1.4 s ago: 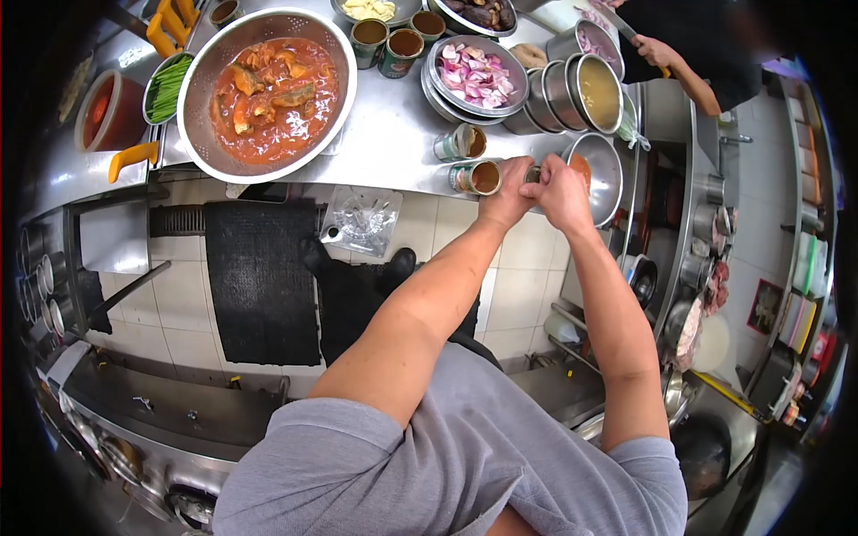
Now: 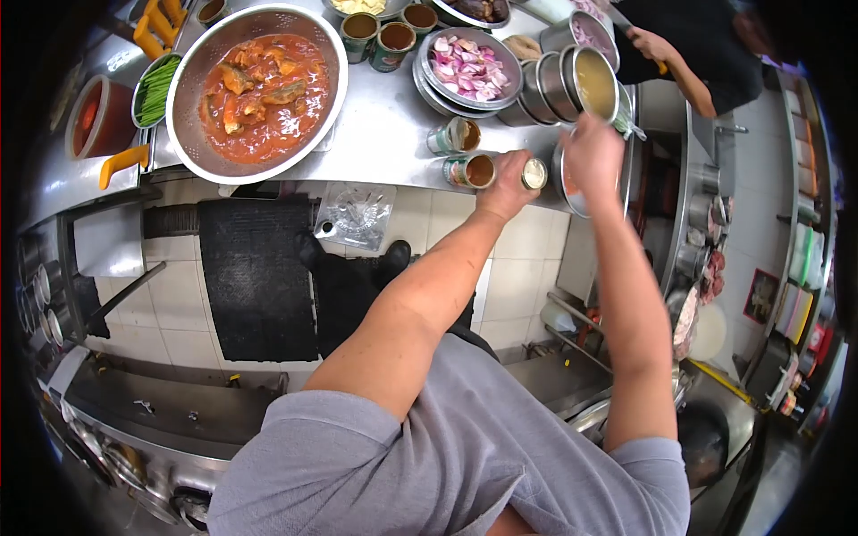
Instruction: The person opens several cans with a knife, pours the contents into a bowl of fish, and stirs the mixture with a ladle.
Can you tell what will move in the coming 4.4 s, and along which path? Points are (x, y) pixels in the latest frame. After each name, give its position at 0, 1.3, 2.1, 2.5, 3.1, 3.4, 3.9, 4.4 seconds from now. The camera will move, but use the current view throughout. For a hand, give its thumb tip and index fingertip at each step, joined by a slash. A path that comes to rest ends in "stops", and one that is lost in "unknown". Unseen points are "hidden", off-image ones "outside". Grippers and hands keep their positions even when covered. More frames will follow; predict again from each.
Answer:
yellow-handled knife: (126, 161) (126, 161) (126, 161) (126, 161) (80, 157) hidden (220, 197) (625, 363)
left hand: (534, 187)/(527, 156) (587, 294)/(584, 282) (524, 325)/(530, 277) (183, 240)/(165, 214) (85, 155)/(79, 147) unknown
right hand: (559, 133)/(576, 137) (569, 307)/(572, 288) (639, 203)/(639, 194) (490, 291)/(487, 292) (324, 249)/(326, 233) (198, 249)/(199, 218) (510, 312)/(499, 261) (596, 339)/(607, 328)

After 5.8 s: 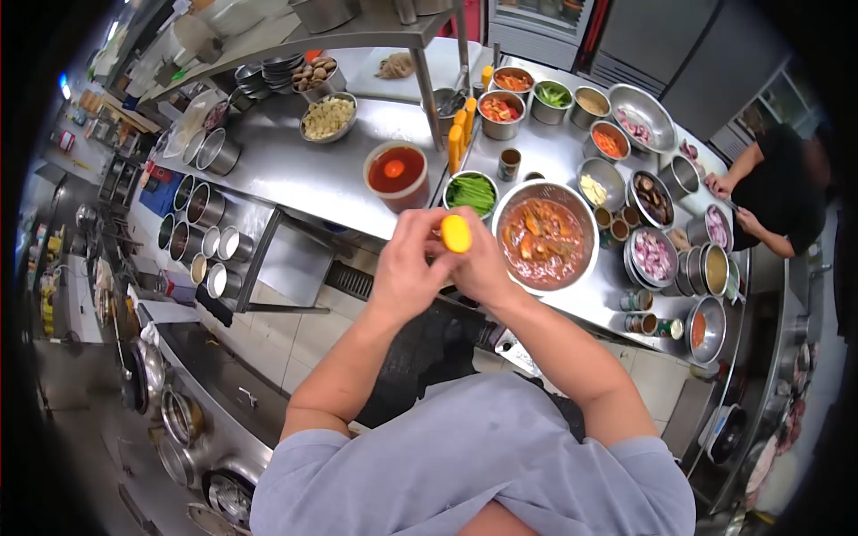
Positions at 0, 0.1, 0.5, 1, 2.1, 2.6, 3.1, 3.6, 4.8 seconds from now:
yellow-handled knife: (456, 234) (400, 191) (397, 190) (431, 223) stops
large all-steel knife: (496, 56) (496, 56) (496, 56) (496, 56) (536, 5) (738, 239) (708, 347) (692, 326) (699, 319)
left hand: (465, 255)/(446, 216) (415, 201)/(403, 181) (409, 197)/(406, 183) (429, 236)/(429, 210) (434, 230)/(426, 209) (451, 330)/(450, 301) (657, 381)/(664, 346) (669, 349)/(675, 328) (668, 349)/(670, 329)
right hand: (435, 247)/(444, 222) (402, 225)/(406, 187) (495, 84)/(504, 76) (504, 62)/(510, 56) outside (728, 293)/(716, 279) (698, 376)/(697, 370) (687, 356)/(691, 348) (690, 353)/(698, 344)

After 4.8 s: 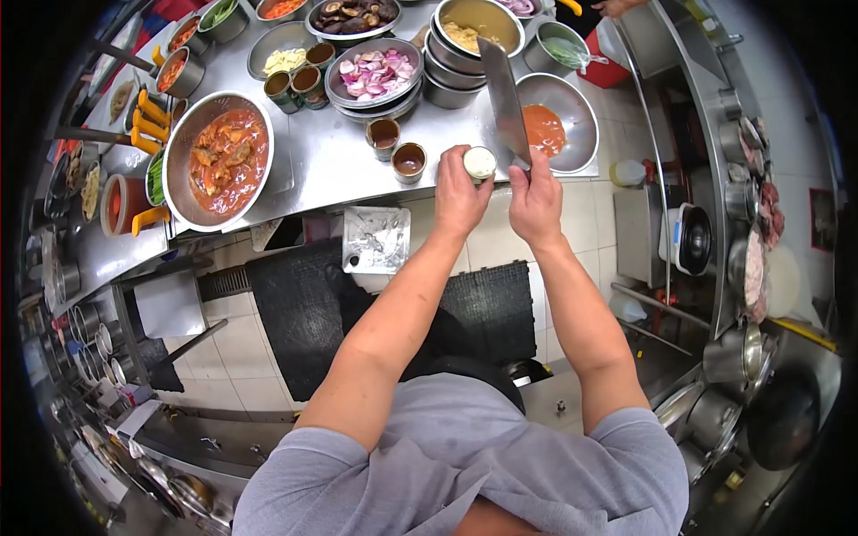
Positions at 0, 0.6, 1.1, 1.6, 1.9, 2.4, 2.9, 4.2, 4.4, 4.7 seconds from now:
large all-steel knife: (507, 110) (511, 125) (513, 125) (513, 113) (489, 132) (514, 143) (516, 144) (520, 240) (512, 242) (511, 245)
right hand: (510, 166)/(519, 147) (504, 170)/(503, 170) (510, 175)/(516, 160) (509, 169)/(519, 151) (497, 181)/(506, 166) (519, 170)/(500, 178) (508, 168)/(502, 178) (527, 260)/(524, 269) (522, 260)/(512, 273) (517, 261)/(511, 269)

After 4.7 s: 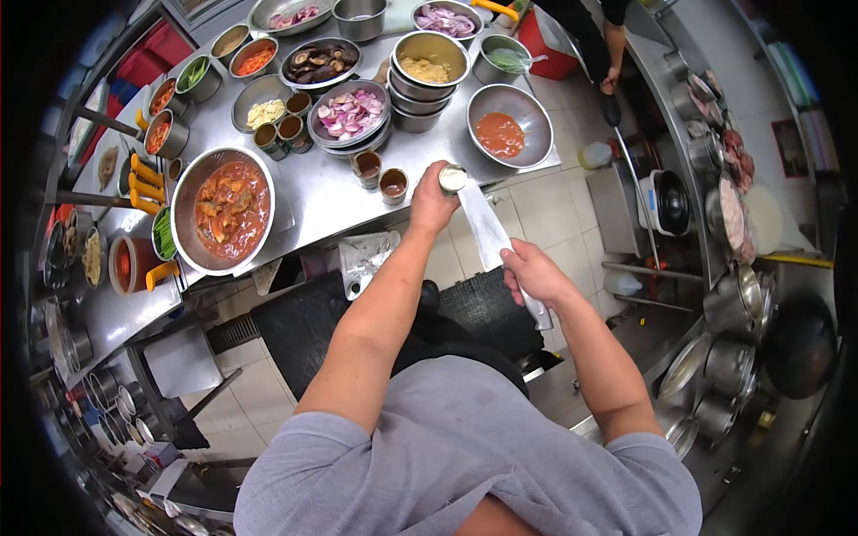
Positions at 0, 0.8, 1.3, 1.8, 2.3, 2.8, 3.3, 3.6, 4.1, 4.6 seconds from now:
green sardine can: (452, 180) (453, 176) (453, 178) (451, 176) (450, 177) (384, 272) (205, 358) (155, 371) (140, 365) (130, 355)
large all-steel knife: (492, 237) (484, 237) (486, 237) (480, 219) (493, 218) (463, 183) (207, 134) (128, 182) (125, 175) (127, 155)
left hand: (460, 190)/(446, 166) (460, 188)/(446, 163) (451, 193)/(445, 161) (461, 189)/(445, 164) (462, 191)/(440, 165) (407, 281)/(376, 254) (226, 350)/(194, 348) (166, 363)/(146, 365) (149, 359)/(132, 358) (140, 353)/(121, 346)
right hand: (500, 250)/(497, 258) (494, 253)/(488, 262) (490, 268)/(482, 258) (495, 257)/(503, 251) (506, 251)/(512, 245) (488, 236)/(480, 199) (247, 190)/(240, 134) (132, 188)/(136, 162) (128, 173)/(128, 170) (125, 151)/(130, 154)

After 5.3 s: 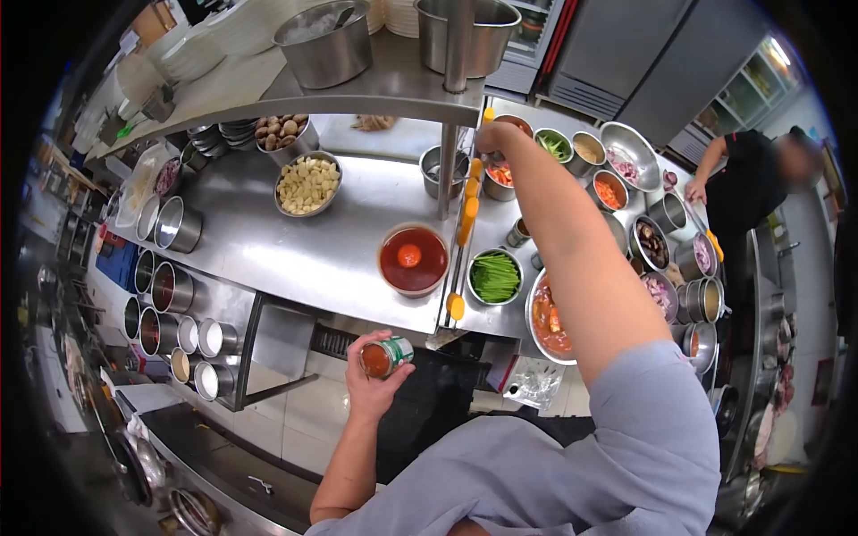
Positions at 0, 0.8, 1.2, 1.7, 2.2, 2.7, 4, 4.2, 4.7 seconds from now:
green sardine can: (385, 356) (599, 295) (591, 306) (610, 316) (592, 302) hidden hidden hidden (601, 300)
left hand: (412, 368)/(378, 339) (611, 324)/(599, 279) (576, 327)/(577, 288) (579, 326)/(590, 288) (586, 289)/(583, 280) (614, 283)/(608, 273) (607, 293)/(600, 277) (604, 295)/(607, 276) (589, 317)/(592, 276)
right hand: (484, 155)/(486, 164) (661, 313)/(661, 302) (639, 349)/(640, 336) (634, 379)/(636, 368) (620, 361)/(622, 352) (615, 391)/(615, 385) (601, 417)/(602, 412) (606, 424)/(607, 418) (603, 428)/(604, 423)

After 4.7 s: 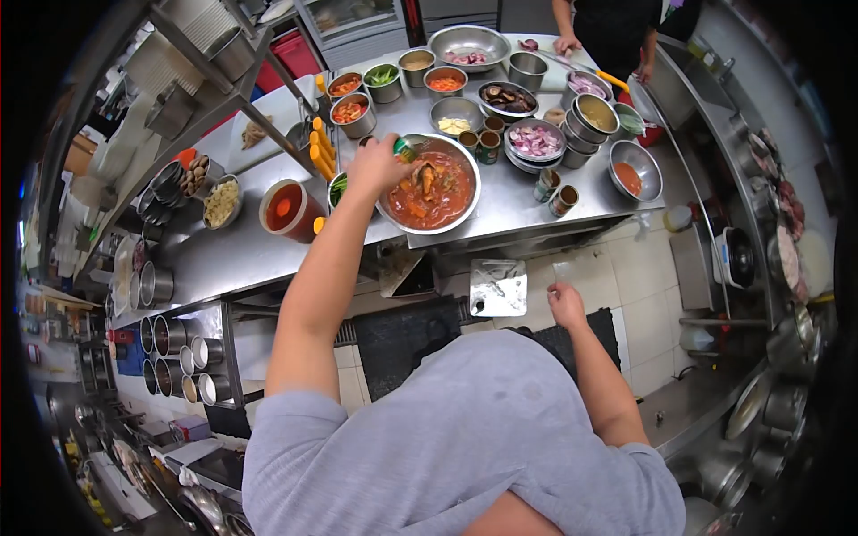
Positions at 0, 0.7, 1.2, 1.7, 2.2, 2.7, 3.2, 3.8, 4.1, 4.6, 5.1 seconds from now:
green sardine can: (402, 150) (367, 134) (407, 112) (407, 106) (407, 106) (407, 106) (407, 106) (407, 106) (407, 106) hidden hidden
steel colander of fish in tomato sauce: (429, 184) (429, 184) (429, 184) (429, 184) (424, 183) (413, 154) (420, 164) (420, 167) (418, 162) (413, 156) (413, 148)
left hand: (407, 172)/(394, 139) (386, 152)/(364, 121) (412, 123)/(404, 104) (357, 155)/(356, 150) (385, 203)/(381, 209) (361, 183)/(361, 188) (371, 181)/(369, 186) (380, 192)/(374, 192) (376, 187)/(371, 185) (374, 181)/(367, 183) (372, 174)/(367, 173)
right hand: (550, 295)/(551, 290) (537, 295)/(540, 292) (553, 372)/(555, 369) (512, 226)/(513, 233) (473, 164)/(477, 164) (467, 115)/(469, 120) (475, 142)/(477, 144) (472, 150)/(476, 150) (472, 147)/(476, 148) (467, 139)/(472, 139) (468, 129)/(473, 129)

